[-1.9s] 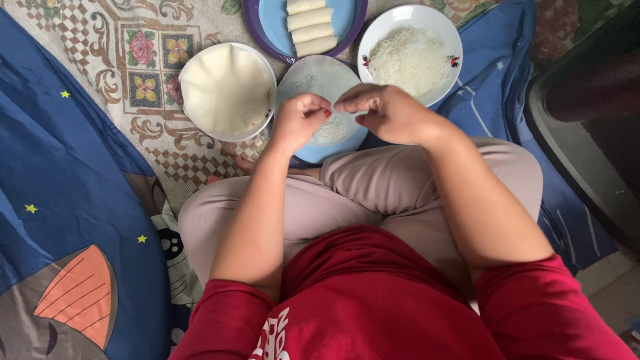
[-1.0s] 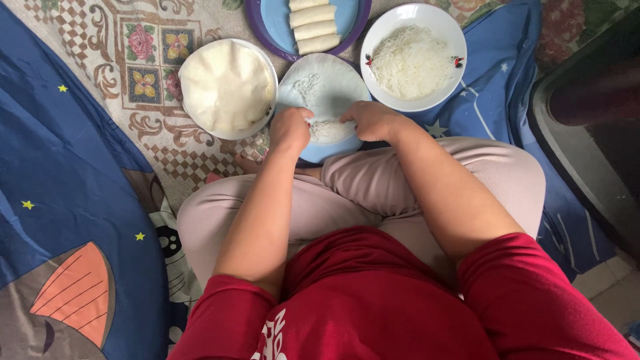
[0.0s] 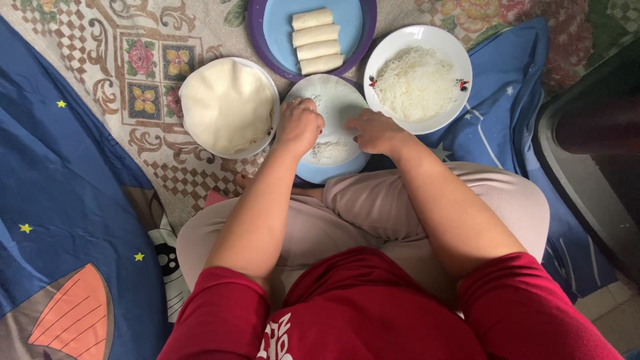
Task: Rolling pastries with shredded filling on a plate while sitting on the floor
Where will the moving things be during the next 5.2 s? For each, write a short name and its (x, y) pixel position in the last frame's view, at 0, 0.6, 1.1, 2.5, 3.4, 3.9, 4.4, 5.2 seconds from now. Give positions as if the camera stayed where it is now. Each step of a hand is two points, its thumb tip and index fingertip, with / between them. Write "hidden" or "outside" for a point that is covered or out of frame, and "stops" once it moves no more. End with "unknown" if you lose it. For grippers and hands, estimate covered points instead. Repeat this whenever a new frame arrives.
pinch of white filling shreds: (313, 101) (312, 100) (313, 90) (328, 95) (346, 77) (337, 87) (338, 86) (341, 80)
left hand: (320, 129)/(322, 128) (312, 95)/(311, 90) (300, 78)/(299, 77) (327, 104)/(328, 96) (305, 105)/(310, 100) (331, 115)/(329, 92) (313, 106)/(315, 102) (314, 103)/(315, 96)
right hand: (355, 136)/(347, 126) (355, 131)/(346, 123) (339, 117)/(332, 94) (325, 91)/(326, 84) (343, 75)/(342, 68) (332, 90)/(334, 81) (333, 89)/(333, 81) (342, 82)/(340, 73)

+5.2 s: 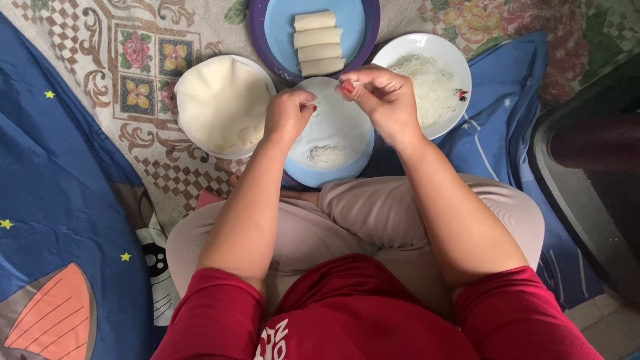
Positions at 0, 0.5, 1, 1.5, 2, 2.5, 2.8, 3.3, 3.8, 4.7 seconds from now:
pinch of white filling shreds: (345, 86) (348, 87) (335, 127) (324, 155) hidden hidden hidden hidden hidden hidden
left hand: (313, 106)/(315, 99) (302, 110)/(310, 102) (318, 138)/(328, 109) (327, 171)/(319, 156) (311, 158)/(314, 156) (320, 158)/(323, 155) (321, 162)/(323, 156) (311, 146)/(313, 143) (326, 152)/(325, 147) (326, 147)/(329, 154)
right hand: (345, 87)/(343, 79) (354, 90)/(352, 79) (330, 129)/(330, 123) (331, 156)/(326, 151) (342, 156)/(340, 153) (341, 148)/(339, 145) (342, 153)/(331, 148) (334, 140)/(328, 137) (338, 149)/(331, 146) (372, 112)/(360, 105)

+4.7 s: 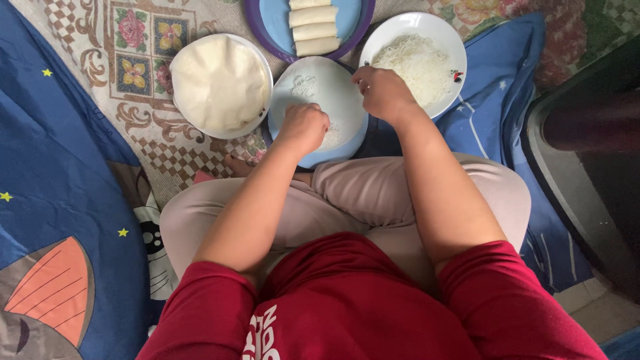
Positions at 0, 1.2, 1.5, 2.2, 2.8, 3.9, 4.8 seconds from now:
left hand: (321, 127)/(323, 134) (328, 117)/(330, 120) (319, 132)/(321, 135) (312, 135)/(319, 132) (288, 121)/(292, 117) (282, 123)/(281, 116) (280, 135)/(271, 133)
right hand: (366, 91)/(354, 83) (362, 86)/(358, 73) (353, 100)/(347, 93) (327, 137)/(327, 134) (333, 112)/(330, 104) (328, 81)/(323, 75) (344, 135)/(341, 130)

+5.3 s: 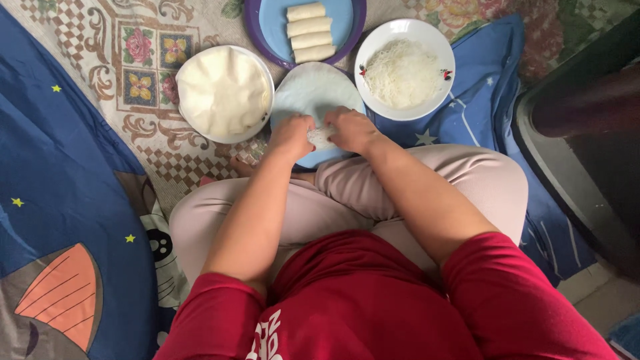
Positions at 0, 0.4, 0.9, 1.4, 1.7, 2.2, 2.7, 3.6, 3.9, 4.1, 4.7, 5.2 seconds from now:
pinch of white filling shreds: hidden hidden hidden hidden (407, 79) (415, 56) (438, 12) (333, 127) hidden hidden hidden hidden
left hand: (310, 143)/(312, 130) (312, 137)/(311, 132) (311, 134)/(313, 129) (307, 126)/(310, 127) (310, 126)/(312, 125) (319, 122)/(321, 114) (324, 121)/(327, 112) (316, 130)/(318, 129) (311, 140)/(314, 133) (302, 136)/(306, 130) (310, 132)/(317, 131) (293, 123)/(298, 124)
right hand: (330, 137)/(327, 126) (330, 133)/(330, 126) (330, 122)/(327, 123) (388, 71)/(386, 66) (406, 82)/(409, 72) (414, 59)/(415, 58) (447, 4)/(450, 7) (339, 127)/(338, 126) (340, 130)/(340, 130) (345, 129)/(344, 130) (330, 126)/(328, 127) (337, 115)/(332, 113)

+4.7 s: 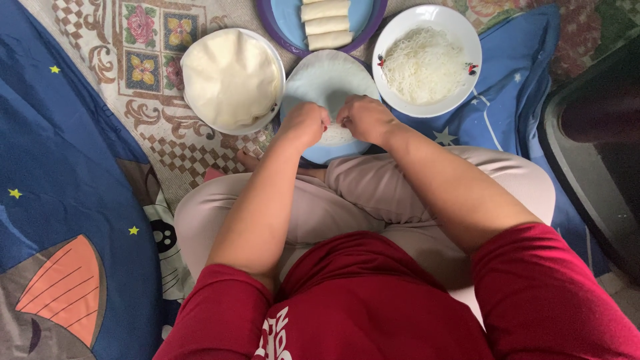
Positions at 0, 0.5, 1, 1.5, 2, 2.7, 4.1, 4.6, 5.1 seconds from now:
left hand: (321, 127)/(328, 126) (303, 117)/(308, 118) (299, 126)/(284, 124) (322, 117)/(318, 116) (327, 118)/(331, 116) (316, 120)/(321, 116) (316, 123)/(329, 122) (320, 125)/(328, 124) (324, 154)/(327, 131)
right hand: (342, 122)/(340, 122) (351, 111)/(345, 108) (352, 138)/(343, 123) (355, 121)/(349, 102) (379, 111)/(383, 105) (380, 108)/(379, 108) (345, 118)/(337, 116) (341, 141)/(344, 144) (343, 145)/(346, 144)

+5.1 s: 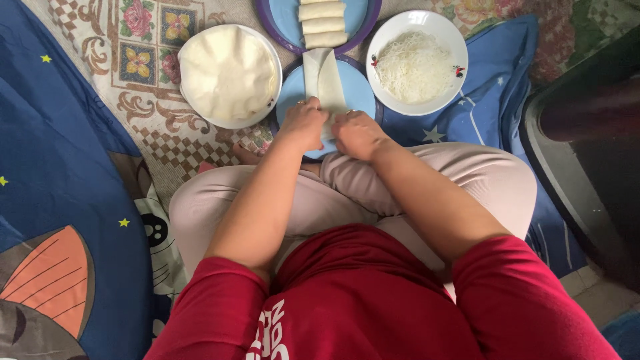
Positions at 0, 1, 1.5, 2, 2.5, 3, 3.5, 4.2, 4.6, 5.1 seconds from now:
left hand: (320, 145)/(324, 123) (323, 122)/(327, 125) (319, 125)/(328, 127) (321, 123)/(325, 125) (322, 117)/(325, 115) (324, 128)/(328, 121) (323, 125)/(326, 118) (317, 121)/(316, 117) (319, 130)/(317, 119) (322, 132)/(322, 124)
right hand: (338, 138)/(341, 137) (341, 128)/(341, 121) (339, 124)/(337, 124) (339, 117)/(336, 118) (338, 109)/(337, 112) (338, 111)/(335, 113) (340, 124)/(339, 112) (342, 118)/(342, 115) (341, 123)/(343, 117) (341, 126)/(343, 120)

